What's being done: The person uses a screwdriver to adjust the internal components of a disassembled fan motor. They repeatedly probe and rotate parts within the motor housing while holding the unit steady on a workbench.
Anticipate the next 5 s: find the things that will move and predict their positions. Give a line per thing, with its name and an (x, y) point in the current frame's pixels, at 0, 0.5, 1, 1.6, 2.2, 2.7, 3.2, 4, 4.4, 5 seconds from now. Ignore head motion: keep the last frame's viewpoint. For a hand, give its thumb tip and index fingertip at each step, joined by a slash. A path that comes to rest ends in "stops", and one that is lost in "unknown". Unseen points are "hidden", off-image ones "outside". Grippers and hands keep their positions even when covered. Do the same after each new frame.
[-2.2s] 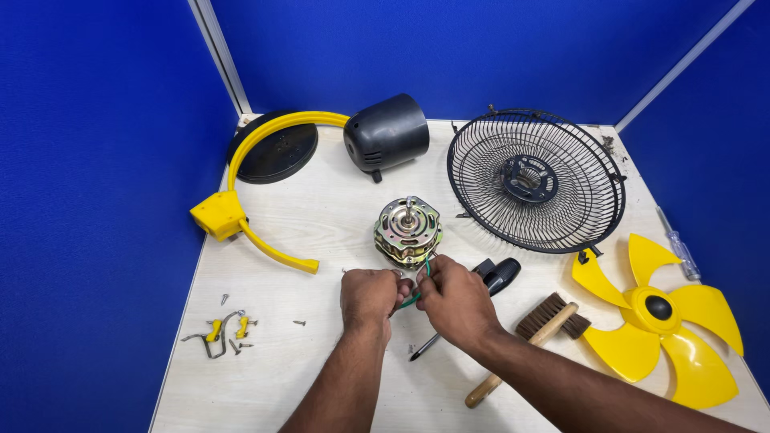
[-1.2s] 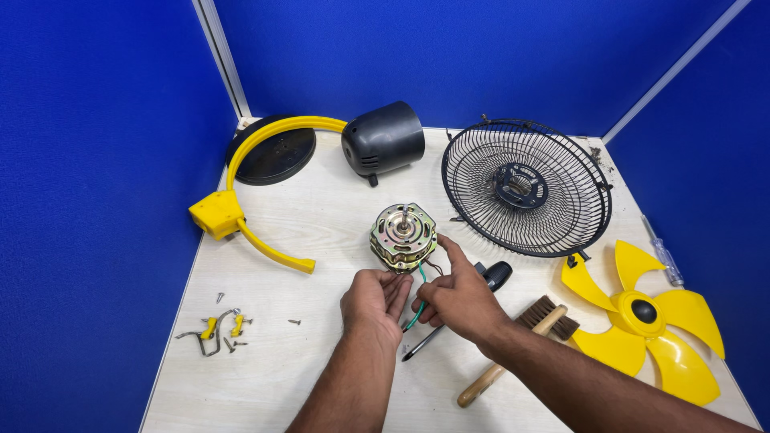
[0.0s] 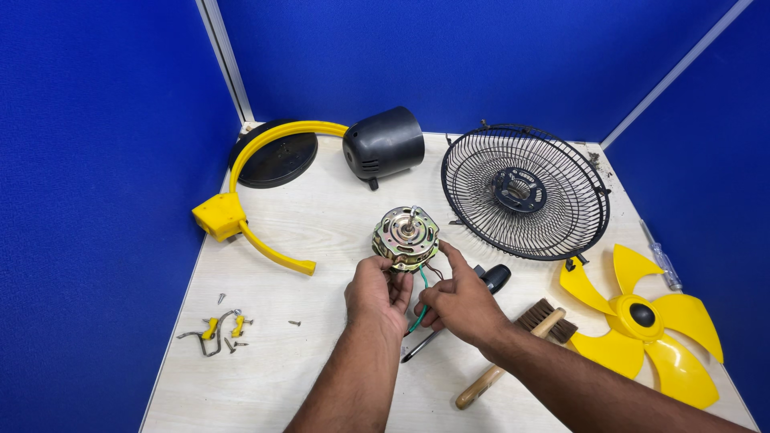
black-handled screwdriver: (493, 281) (493, 281) (493, 281) (493, 281) (493, 281) (493, 281) (493, 281) (467, 304) (467, 307) (482, 238)
left hand: (384, 259)/(390, 262) (384, 279)/(383, 280) (380, 279)/(381, 280) (392, 281)/(392, 287) (391, 282)/(400, 282) (386, 270)/(397, 275) (381, 251)/(398, 274) (388, 239)/(393, 258) (391, 239)/(394, 259) (394, 241)/(402, 254)
right hand: (424, 291)/(442, 244) (423, 293)/(439, 244) (422, 293)/(440, 242) (424, 294)/(438, 244) (426, 294)/(439, 245) (425, 294)/(438, 245) (426, 293)/(443, 244) (494, 290)/(495, 257) (500, 313)/(495, 277) (507, 225)/(498, 173)

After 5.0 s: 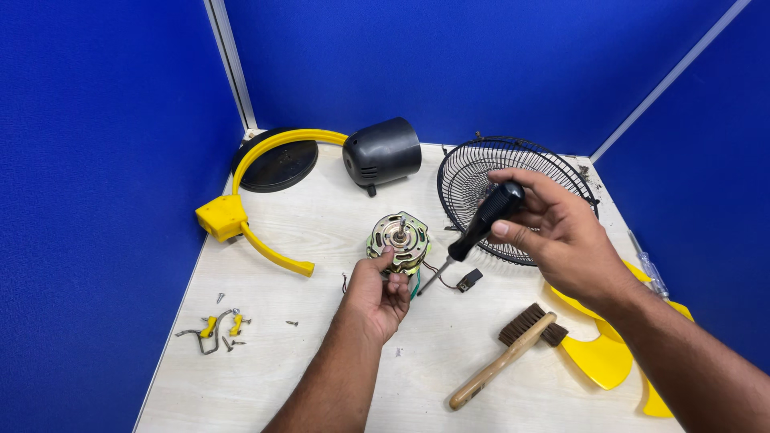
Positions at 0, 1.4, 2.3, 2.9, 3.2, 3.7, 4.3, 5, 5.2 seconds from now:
black-handled screwdriver: (472, 237) (461, 221) (456, 222) (463, 209) (447, 215) (426, 222) (434, 236) (444, 222) (453, 221)
left hand: (391, 247)/(399, 259) (388, 246)/(393, 256) (387, 249)/(393, 257) (387, 247)/(394, 257) (387, 248)/(394, 261) (377, 231)/(390, 247) (379, 234)/(391, 245) (383, 233)/(401, 260) (384, 233)/(402, 257)
right hand: (498, 229)/(489, 180) (488, 224)/(473, 158) (480, 226)/(468, 166) (488, 199)/(489, 143) (460, 221)/(448, 165) (441, 216)/(416, 162) (436, 225)/(413, 183) (437, 192)/(420, 172) (443, 196)/(417, 166)

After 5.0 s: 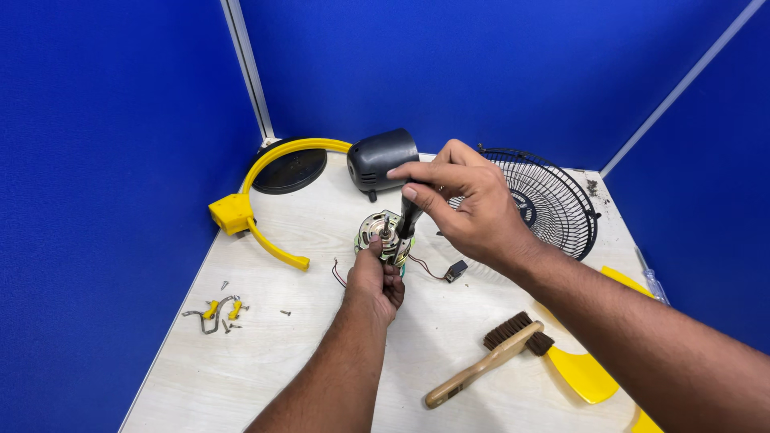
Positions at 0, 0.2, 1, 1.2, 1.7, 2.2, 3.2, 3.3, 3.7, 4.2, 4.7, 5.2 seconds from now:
black-handled screwdriver: (408, 218) (405, 213) (403, 224) (395, 218) (397, 220) (392, 217) (392, 223) (397, 207) (401, 217) stops
right hand: (409, 192)/(395, 174) (407, 193)/(384, 165) (393, 203)/(385, 170) (402, 204)/(375, 155) (403, 202)/(375, 153) (394, 209)/(363, 153) (388, 206)/(370, 155) (379, 215)/(370, 174) (405, 198)/(387, 146) (397, 210)/(378, 143) (397, 204)/(382, 140) (396, 207)/(379, 146)

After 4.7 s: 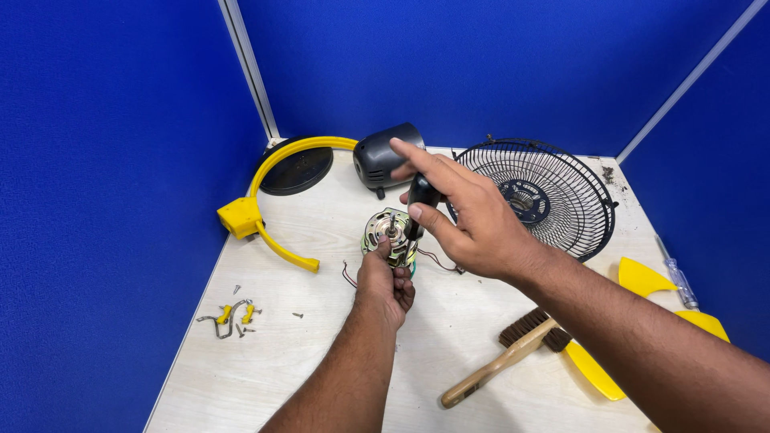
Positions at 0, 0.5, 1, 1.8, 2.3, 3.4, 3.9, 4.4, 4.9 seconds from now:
right hand: (410, 205)/(393, 138) (410, 207)/(390, 144) (405, 211)/(387, 159) (407, 204)/(390, 158) (422, 199)/(399, 152) (414, 198)/(407, 158) (396, 216)/(399, 171) (409, 200)/(405, 167) (412, 195)/(424, 165)

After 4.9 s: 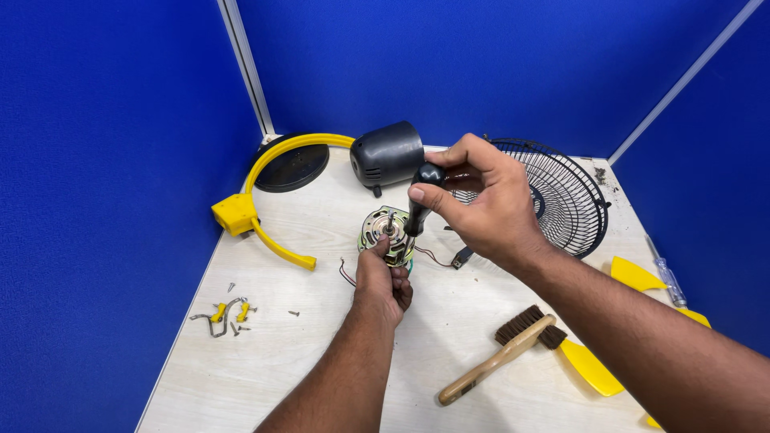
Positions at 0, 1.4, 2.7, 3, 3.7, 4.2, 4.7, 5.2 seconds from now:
black-handled screwdriver: (417, 215) (402, 211) (407, 219) (410, 217) (403, 218) (402, 215) (402, 210) (409, 209)
right hand: (415, 192)/(427, 162) (404, 193)/(400, 149) (401, 200)/(410, 163) (411, 199)/(407, 158) (406, 197)/(407, 152) (420, 199)/(411, 161) (394, 185)/(415, 153) (419, 189)/(407, 143)

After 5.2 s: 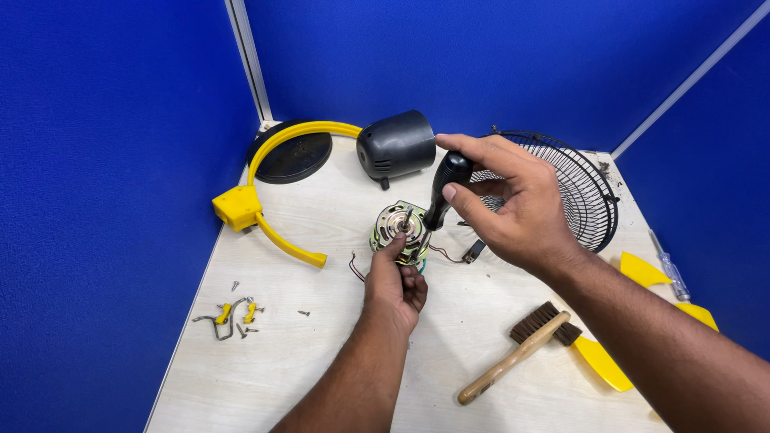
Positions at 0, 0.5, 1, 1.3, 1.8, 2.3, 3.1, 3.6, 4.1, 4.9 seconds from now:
black-handled screwdriver: (438, 208) (444, 210) (447, 209) (440, 216) (444, 217) (452, 217) (457, 225) stops
left hand: (400, 233)/(408, 252) (406, 236)/(400, 248) (402, 237)/(401, 244) (401, 236)/(399, 241) (402, 235)/(402, 245) (399, 240)/(398, 252) (396, 265)/(398, 270) (397, 227)/(405, 243) (404, 264)/(407, 272) (417, 278)/(414, 276)
right hand: (449, 188)/(438, 139) (458, 194)/(445, 144) (462, 192)/(455, 144) (438, 200)/(452, 155) (445, 192)/(474, 170) (465, 186)/(493, 164) (469, 200)/(497, 174) (468, 206)/(496, 178) (466, 205)/(495, 177) (464, 201)/(488, 174)

